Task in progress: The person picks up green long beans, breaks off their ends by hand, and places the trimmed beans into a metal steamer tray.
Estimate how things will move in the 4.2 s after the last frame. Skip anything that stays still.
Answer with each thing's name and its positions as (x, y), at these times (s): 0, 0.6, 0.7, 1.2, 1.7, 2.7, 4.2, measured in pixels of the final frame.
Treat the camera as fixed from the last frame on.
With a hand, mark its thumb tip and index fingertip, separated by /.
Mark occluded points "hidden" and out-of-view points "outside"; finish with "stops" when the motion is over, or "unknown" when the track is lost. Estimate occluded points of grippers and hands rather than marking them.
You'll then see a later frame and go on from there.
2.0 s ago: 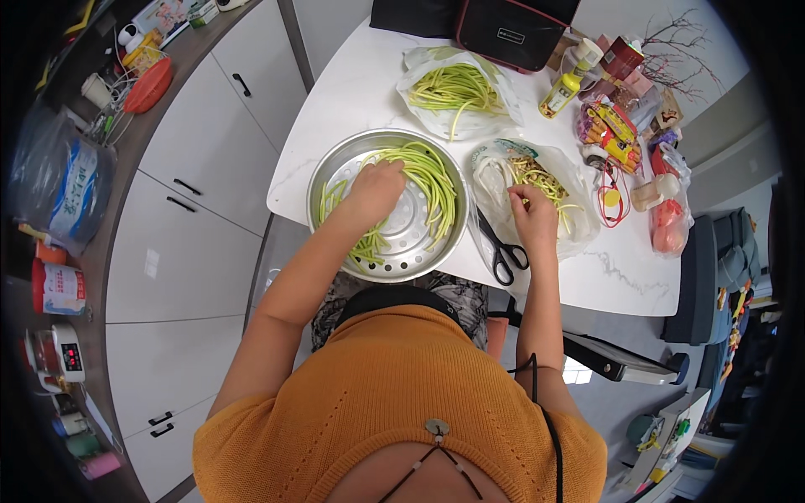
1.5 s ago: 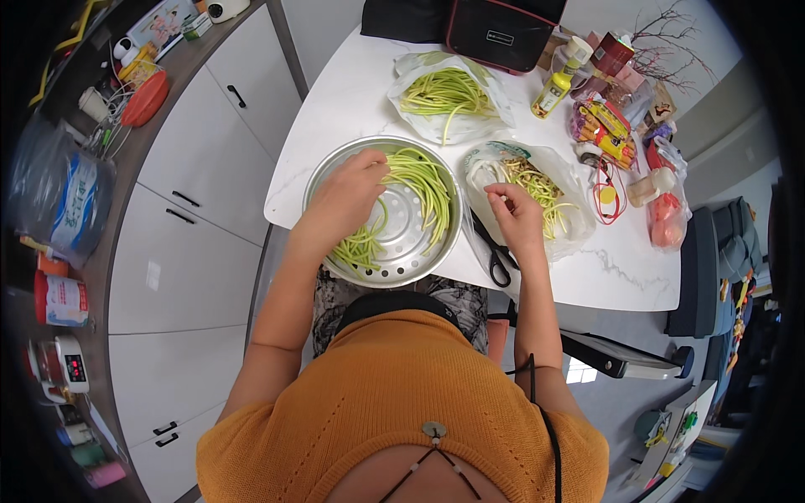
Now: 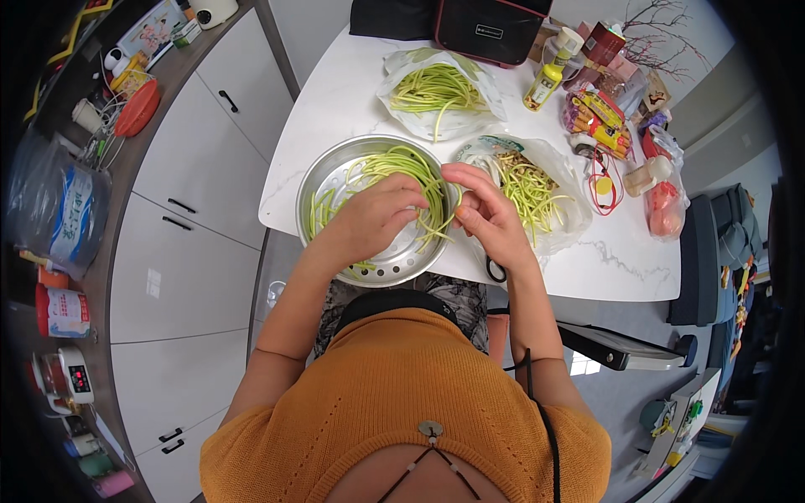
green long bean: (440, 229) (438, 199) (438, 197) (443, 223) (403, 165) (436, 209) (410, 195)
left hand: (412, 217)/(423, 207) (426, 225)/(428, 212) (424, 221)/(427, 206) (417, 199)/(422, 186) (412, 180)/(414, 173) (421, 199)/(424, 200) (428, 202)/(440, 198)
right hand: (457, 210)/(446, 174) (469, 193)/(457, 180) (470, 192)/(458, 176) (471, 193)/(467, 174) (441, 210)/(440, 198) (495, 179)/(491, 170) (491, 194)/(492, 194)

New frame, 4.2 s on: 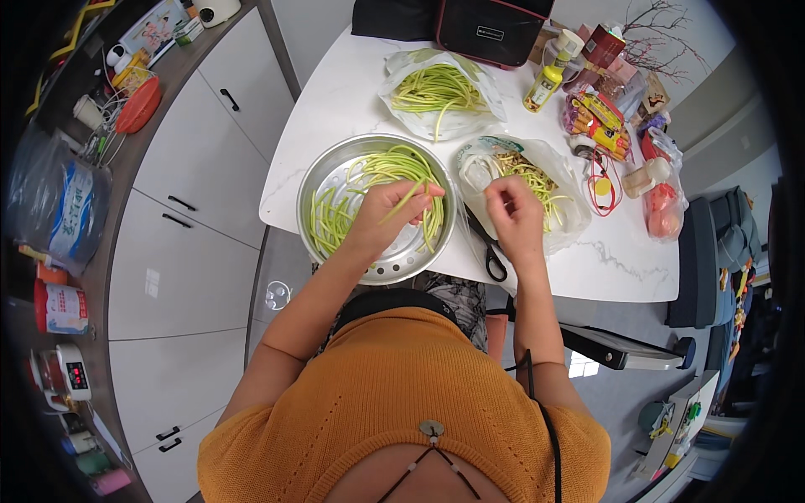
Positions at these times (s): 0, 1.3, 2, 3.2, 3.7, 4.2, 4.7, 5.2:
black scissors: (487, 241) (487, 241) (492, 245) (547, 239) (529, 228) (527, 226) (512, 231) (499, 236)
green long bean: (410, 194) (462, 189) (482, 191) (479, 162) (491, 165) (502, 185) (466, 204) hidden
left hand: (428, 200)/(440, 196) (454, 195)/(453, 190) (473, 198)/(472, 192) (472, 173)/(471, 174) (484, 175)/(479, 171) (492, 189)/(489, 185) (458, 206)/(456, 201) (354, 227)/(359, 224)
right hand: (491, 193)/(492, 193) (519, 195)/(521, 199) (500, 257)/(507, 238) (547, 269)/(541, 234) (536, 251)/(514, 231) (533, 238)/(513, 230) (506, 250)/(509, 228) (504, 260)/(509, 234)

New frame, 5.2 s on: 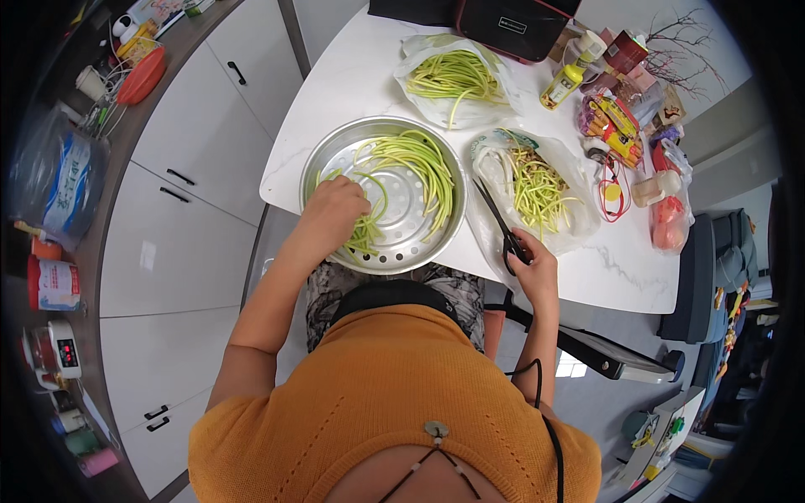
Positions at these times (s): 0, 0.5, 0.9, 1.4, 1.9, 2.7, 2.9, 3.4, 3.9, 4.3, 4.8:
green long bean: hidden hidden hidden (415, 133) (465, 181) (431, 178) hidden hidden hidden hidden hidden
green long bean: hidden hidden hidden hidden hidden hidden hidden (413, 175) (447, 181) (451, 194) (457, 177)
left hand: (358, 211)/(363, 209) (403, 166)/(411, 162) (400, 167)/(403, 165) (414, 132)/(412, 131) (451, 178)/(451, 173) (421, 180)/(428, 177) (418, 175)/(423, 173) (409, 158)/(408, 156) (435, 180)/(432, 175) (442, 193)/(439, 190) (451, 176)/(455, 173)
right hand: (509, 257)/(516, 231) (507, 262)/(515, 231) (508, 262)/(516, 231) (517, 237)/(520, 224) (471, 214)/(466, 223) (552, 204)/(556, 201) (546, 200)/(547, 196) (522, 203)/(520, 199) (474, 197)/(480, 183) (472, 203)/(471, 197) (471, 195)/(473, 187)

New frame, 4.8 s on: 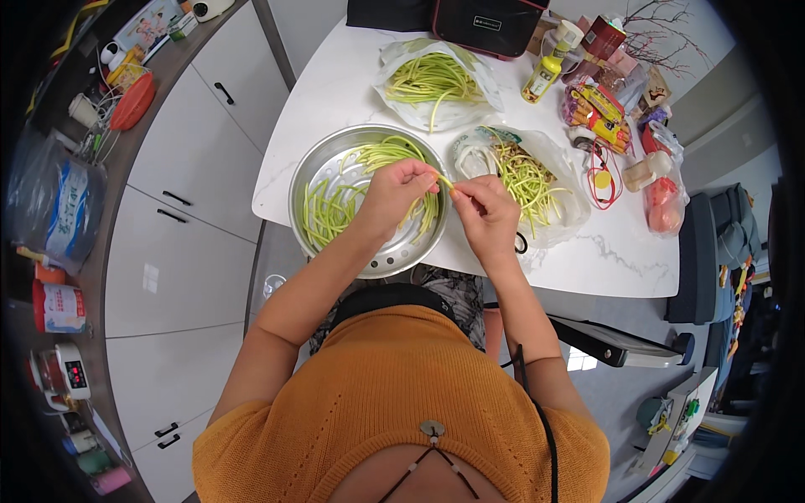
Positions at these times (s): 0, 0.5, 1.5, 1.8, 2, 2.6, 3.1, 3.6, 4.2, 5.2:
green long bean: hidden hidden hidden hidden hidden (420, 151) (420, 161) (423, 161) (433, 166) (450, 195)
left hand: (434, 178)/(438, 175) (443, 190)/(444, 184) (387, 172)/(389, 165) (383, 178)/(385, 171) (380, 179)/(381, 176) (406, 163)/(405, 158) (418, 168)/(416, 165) (423, 173)/(423, 172) (432, 192)/(436, 193) (435, 199)/(431, 198)
right hand: (455, 195)/(456, 187) (476, 187)/(478, 180) (530, 187)/(537, 179) (534, 190)/(541, 184) (527, 188)/(531, 184) (484, 190)/(483, 185) (433, 213)/(431, 208) (431, 223)/(435, 215) (475, 190)/(478, 182) (481, 206)/(481, 197)

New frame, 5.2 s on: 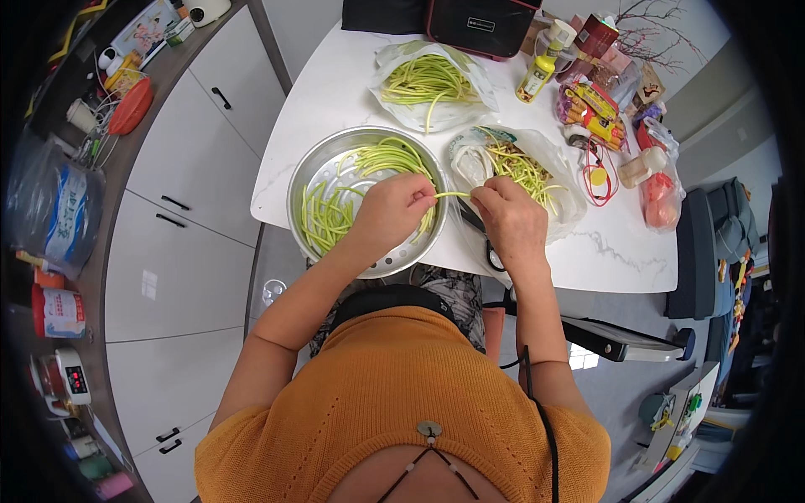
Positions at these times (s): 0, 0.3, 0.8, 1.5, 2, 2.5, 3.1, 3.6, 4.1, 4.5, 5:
green long bean: hidden hidden hidden hidden hidden (407, 176) (416, 157) (419, 185) (447, 203) (442, 217) (437, 199)
left hand: (432, 198)/(428, 197) (441, 212)/(440, 210) (447, 204)/(449, 205) (352, 198)/(355, 193) (393, 170)/(392, 167) (416, 146)/(411, 151) (427, 182)/(432, 177) (417, 178)/(422, 172) (438, 203)/(445, 199) (436, 213)/(442, 211) (429, 198)/(434, 192)
right hand: (477, 204)/(477, 195) (476, 199)/(474, 191) (471, 194)/(471, 188) (527, 189)/(529, 176) (518, 189)/(519, 180) (499, 196)/(501, 189) (456, 194)/(457, 177) (458, 200)/(460, 196) (476, 189)/(477, 186) (530, 168)/(523, 163) (510, 191)/(511, 175)

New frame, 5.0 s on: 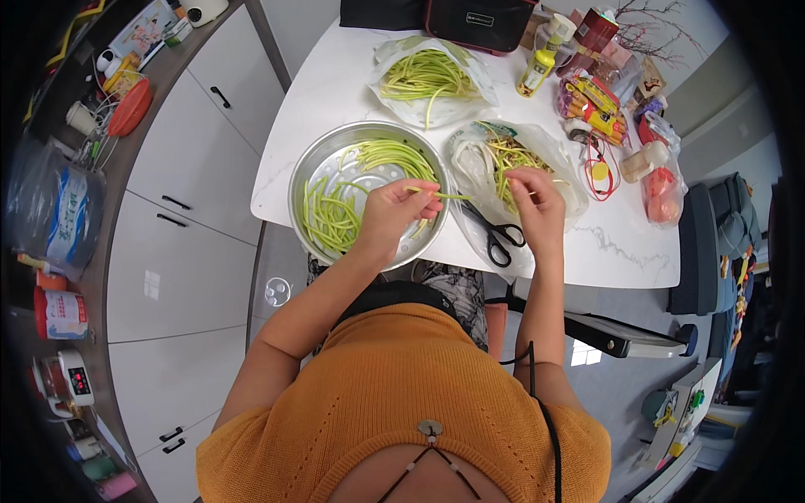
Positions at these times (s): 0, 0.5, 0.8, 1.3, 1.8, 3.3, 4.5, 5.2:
green long bean: (438, 195) (438, 188) (446, 186) (447, 200) (442, 185) (466, 185) (476, 180) (477, 194)
left hand: (429, 194)/(434, 187) (433, 188)/(439, 179) (442, 185)/(446, 182) (443, 194)/(447, 192) (437, 195)/(436, 187) (456, 190)/(452, 183) (463, 199)/(463, 197) (463, 210)/(464, 208)
right hand: (511, 186)/(512, 170) (475, 205)/(477, 202) (469, 209)/(473, 204) (519, 176)/(521, 173) (531, 175)/(531, 166) (483, 190)/(483, 183) (491, 194)/(486, 173) (495, 192)/(493, 182)

